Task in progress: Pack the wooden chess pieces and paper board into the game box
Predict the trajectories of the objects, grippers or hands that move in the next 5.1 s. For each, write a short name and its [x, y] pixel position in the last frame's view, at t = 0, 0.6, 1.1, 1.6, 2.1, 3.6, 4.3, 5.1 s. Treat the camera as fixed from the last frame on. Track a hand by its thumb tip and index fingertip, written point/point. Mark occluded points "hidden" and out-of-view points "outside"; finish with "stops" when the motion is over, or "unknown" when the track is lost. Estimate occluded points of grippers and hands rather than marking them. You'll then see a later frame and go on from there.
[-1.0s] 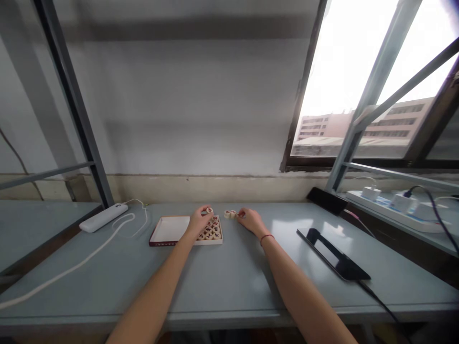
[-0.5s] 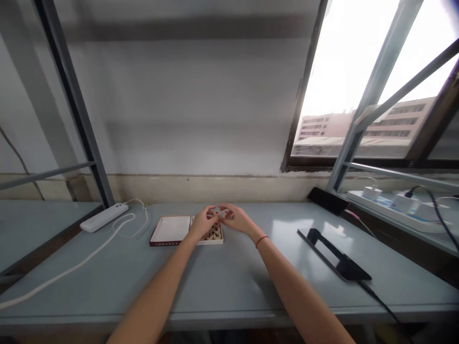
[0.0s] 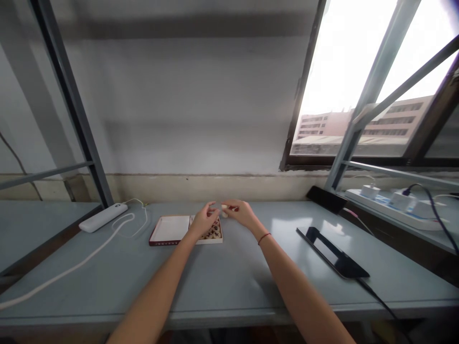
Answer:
round wooden chess piece: [224, 207] [237, 213] stops
round wooden chess piece: hidden hidden hidden hidden [217, 215] [246, 211] [244, 205] [244, 212]
left hand: [218, 211]/[216, 204] [213, 210]/[212, 204] [213, 212]/[213, 206] [214, 218]/[213, 221] [216, 217]/[219, 218] [213, 212]/[209, 209] [221, 218]/[217, 208] [213, 213]/[212, 207]
right hand: [227, 210]/[221, 205] [239, 216]/[238, 214] [238, 216]/[237, 213] [228, 215]/[223, 210] [220, 220]/[215, 214] [246, 213]/[244, 210] [243, 208]/[241, 204] [245, 214]/[244, 210]

